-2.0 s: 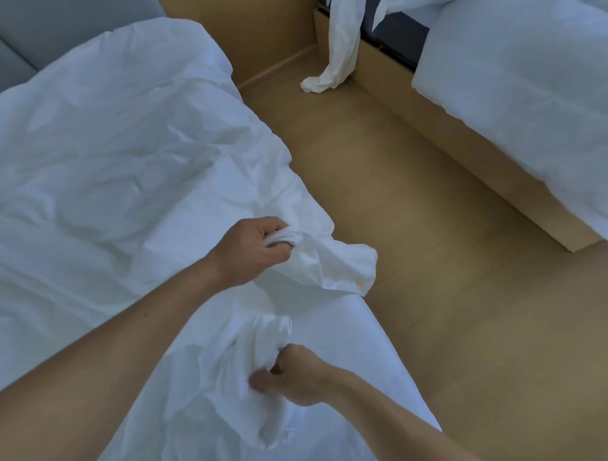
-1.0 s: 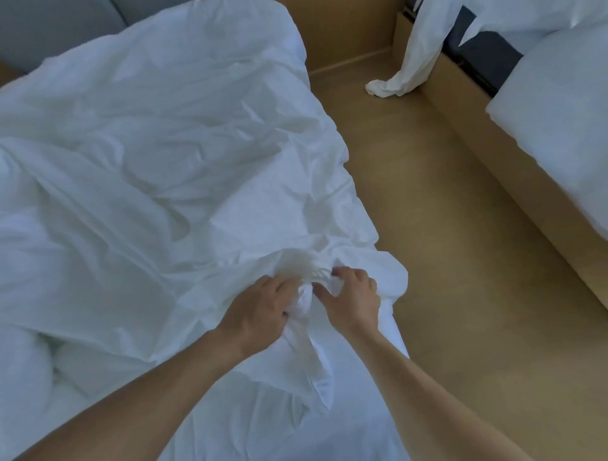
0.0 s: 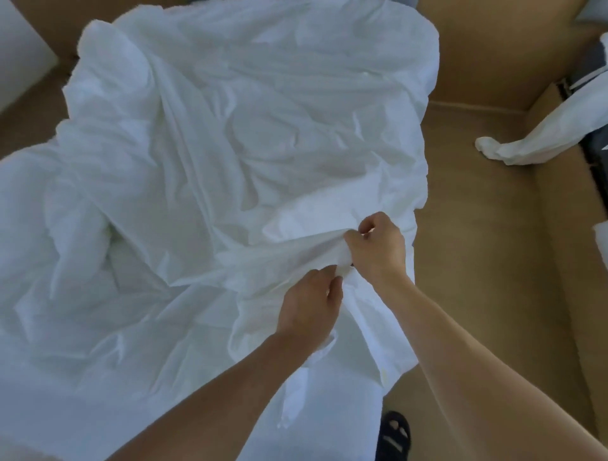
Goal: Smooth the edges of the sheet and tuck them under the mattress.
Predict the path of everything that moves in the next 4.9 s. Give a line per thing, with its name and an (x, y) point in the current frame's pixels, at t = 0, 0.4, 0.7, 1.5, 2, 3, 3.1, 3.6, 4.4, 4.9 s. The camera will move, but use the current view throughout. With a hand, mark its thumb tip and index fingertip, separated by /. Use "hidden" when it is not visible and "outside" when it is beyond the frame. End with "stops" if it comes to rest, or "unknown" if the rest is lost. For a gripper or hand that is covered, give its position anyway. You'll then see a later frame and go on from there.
white duvet cover: (285, 152) (306, 139) (304, 134) (283, 135) (294, 109) (305, 98) (306, 98) (302, 101) (313, 93) (309, 98)
left hand: (338, 277)/(332, 280) (330, 267)/(345, 264) (314, 263)/(318, 257) (307, 282)/(313, 284) (338, 250)/(345, 263) (370, 240)/(360, 245) (356, 241)/(348, 248) (352, 240)/(347, 242) (363, 265)/(349, 248) (388, 259)/(366, 263)
right hand: (355, 232)/(357, 231) (349, 250)/(320, 236) (353, 287)/(315, 248) (355, 270)/(349, 249) (345, 242)/(345, 239) (333, 225)/(336, 233) (344, 230)/(342, 239) (333, 239)/(334, 245) (385, 231)/(369, 237) (367, 226)/(360, 245)

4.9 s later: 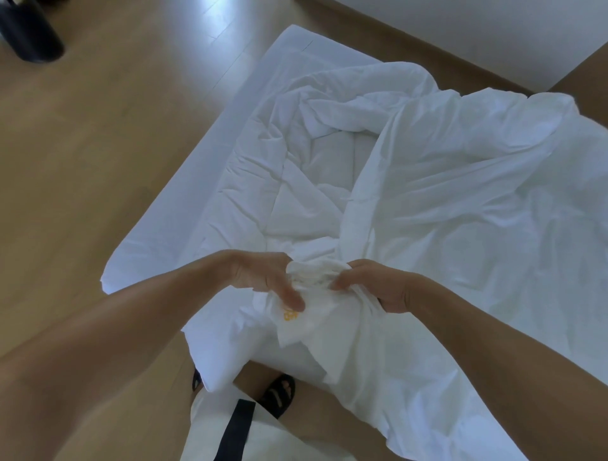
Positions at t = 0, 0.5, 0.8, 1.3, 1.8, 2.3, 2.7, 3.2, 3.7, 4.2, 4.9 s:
white duvet cover: (470, 238) (474, 235) (474, 234) (474, 232) (468, 244) (440, 261) (418, 268) (426, 269) (482, 276) (475, 266) (481, 257)
white quilted duvet insert: (295, 171) (295, 171) (295, 171) (295, 171) (295, 171) (295, 171) (292, 187) (301, 173) (318, 163) (311, 160) (313, 150)
left hand: (301, 308)/(304, 300) (318, 286)/(332, 282) (318, 258)/(330, 256) (316, 267)/(328, 274) (307, 256)/(313, 267) (276, 307)/(279, 282) (214, 344)/(203, 348) (215, 226)/(221, 227) (302, 261)/(305, 255) (301, 280)/(297, 293) (306, 248)/(310, 258)
right hand: (336, 295)/(321, 292) (350, 284)/(332, 278) (339, 264)/(319, 257) (342, 276)/(327, 262) (307, 289)/(294, 278) (284, 322)/(276, 318) (268, 345)/(274, 344) (274, 352)/(282, 352) (302, 326)/(307, 323) (288, 296)/(286, 282) (296, 250)/(327, 240)

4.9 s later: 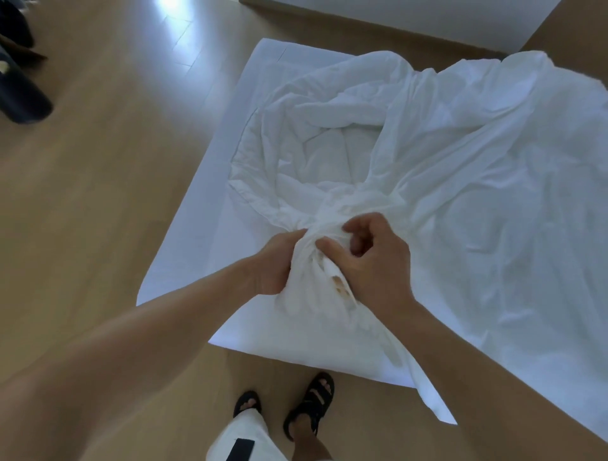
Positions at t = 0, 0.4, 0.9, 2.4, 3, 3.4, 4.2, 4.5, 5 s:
white duvet cover: (485, 214) (469, 201) (481, 216) hidden (287, 218) (283, 237) (268, 238) (279, 238) (530, 337)
white quilted duvet insert: (309, 152) (307, 151) (311, 141) hidden (320, 129) (310, 136) (309, 128) (313, 128) (332, 155)
left hand: (325, 240)/(329, 248) (335, 268)/(349, 254) (327, 251)/(347, 243) unknown
right hand: (317, 241)/(344, 227) (327, 206)/(337, 214) (347, 248)/(337, 266) unknown

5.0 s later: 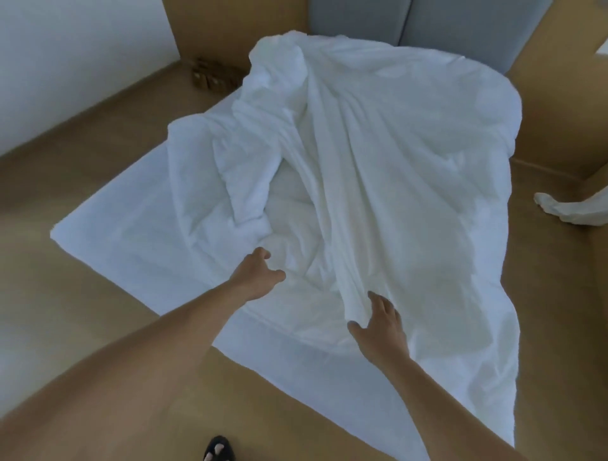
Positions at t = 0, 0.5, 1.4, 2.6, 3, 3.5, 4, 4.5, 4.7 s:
white duvet cover: (409, 190) (409, 190) (409, 190) (295, 88) (280, 88) (214, 46) (224, 65) (269, 97) (273, 106)
white quilted duvet insert: (257, 228) (257, 228) (257, 228) (250, 223) (248, 225) (221, 208) (226, 225) (273, 214) (273, 216)
left hand: (283, 273)/(267, 254) (150, 167)/(147, 159) (48, 83)/(60, 80) (238, 123)/(258, 114) (237, 103)/(242, 108) (173, 82)/(176, 78) (159, 87)/(165, 88) (187, 139)/(183, 147) (184, 140)/(184, 146)
right hand: (352, 321)/(373, 291) (196, 187)/(217, 167) (67, 96)/(92, 87) (179, 140)/(211, 130) (195, 137)/(202, 135) (146, 66)/(162, 69) (177, 116)/(183, 113) (231, 118)/(233, 116) (233, 121)/(235, 120)

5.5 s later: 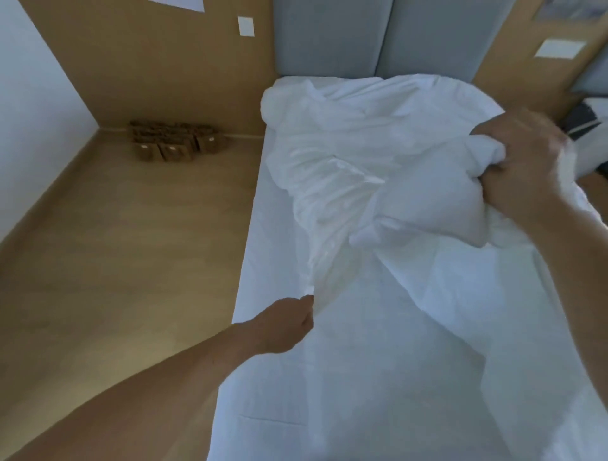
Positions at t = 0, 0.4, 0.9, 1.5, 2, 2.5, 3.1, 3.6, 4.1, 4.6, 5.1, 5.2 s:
white duvet cover: (389, 152) (412, 287) (407, 269) (356, 264) (354, 265) (352, 260) (344, 256) (346, 245) (347, 247) (347, 253) (348, 260) (347, 261)
white quilted duvet insert: (465, 247) (343, 408) (305, 397) (304, 403) (285, 368) (295, 375) (288, 372) (307, 365) (332, 410) (329, 422) (330, 430) (331, 429)
left hand: (309, 310)/(304, 316) (234, 414)/(238, 424) (248, 409)/(247, 397) (276, 376)/(275, 376) (258, 363)/(260, 368) (274, 362)/(266, 358) (263, 349)/(256, 351) (257, 341)/(248, 344) (244, 348)/(237, 362) (254, 370)/(256, 373) (246, 363)/(236, 359) (252, 359)/(253, 368)
right hand: (484, 149)/(475, 141) (376, 386)/(362, 365) (329, 390)/(342, 369) (315, 384)/(305, 373) (298, 347)/(307, 324) (288, 332)/(302, 336) (257, 353)/(276, 329) (277, 325)/(289, 324) (282, 371)/(272, 352) (264, 352)/(266, 368) (273, 349)/(281, 354) (277, 353)/(283, 358)

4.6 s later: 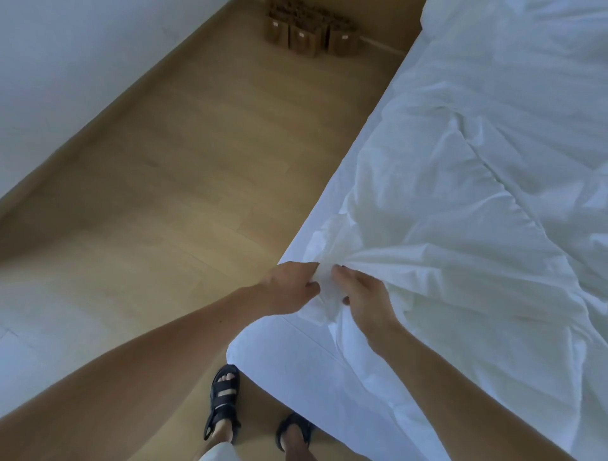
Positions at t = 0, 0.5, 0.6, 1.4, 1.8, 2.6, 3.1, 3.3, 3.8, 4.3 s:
white duvet cover: (489, 209) (494, 217) (491, 217) (487, 237) (510, 256) outside outside outside (585, 285) (598, 276)
white quilted duvet insert: (371, 371) (372, 380) (373, 378) hidden hidden outside outside outside outside outside
left hand: (312, 281)/(313, 286) (307, 271)/(296, 264) (314, 271)/(307, 280) (300, 255)/(297, 274) (316, 271)/(326, 273) (312, 221)/(312, 223) (337, 205)/(344, 208) (330, 209)/(338, 212) (339, 212)/(350, 208) (365, 160)/(382, 154)
right hand: (333, 270)/(327, 286) (343, 272)/(350, 281) (346, 278)/(350, 286) (300, 285)/(301, 258) (317, 293)/(315, 275) (276, 399)/(279, 382) (466, 359)/(447, 350) (451, 363)/(447, 351) (441, 396)/(430, 373) (492, 425)/(467, 377)

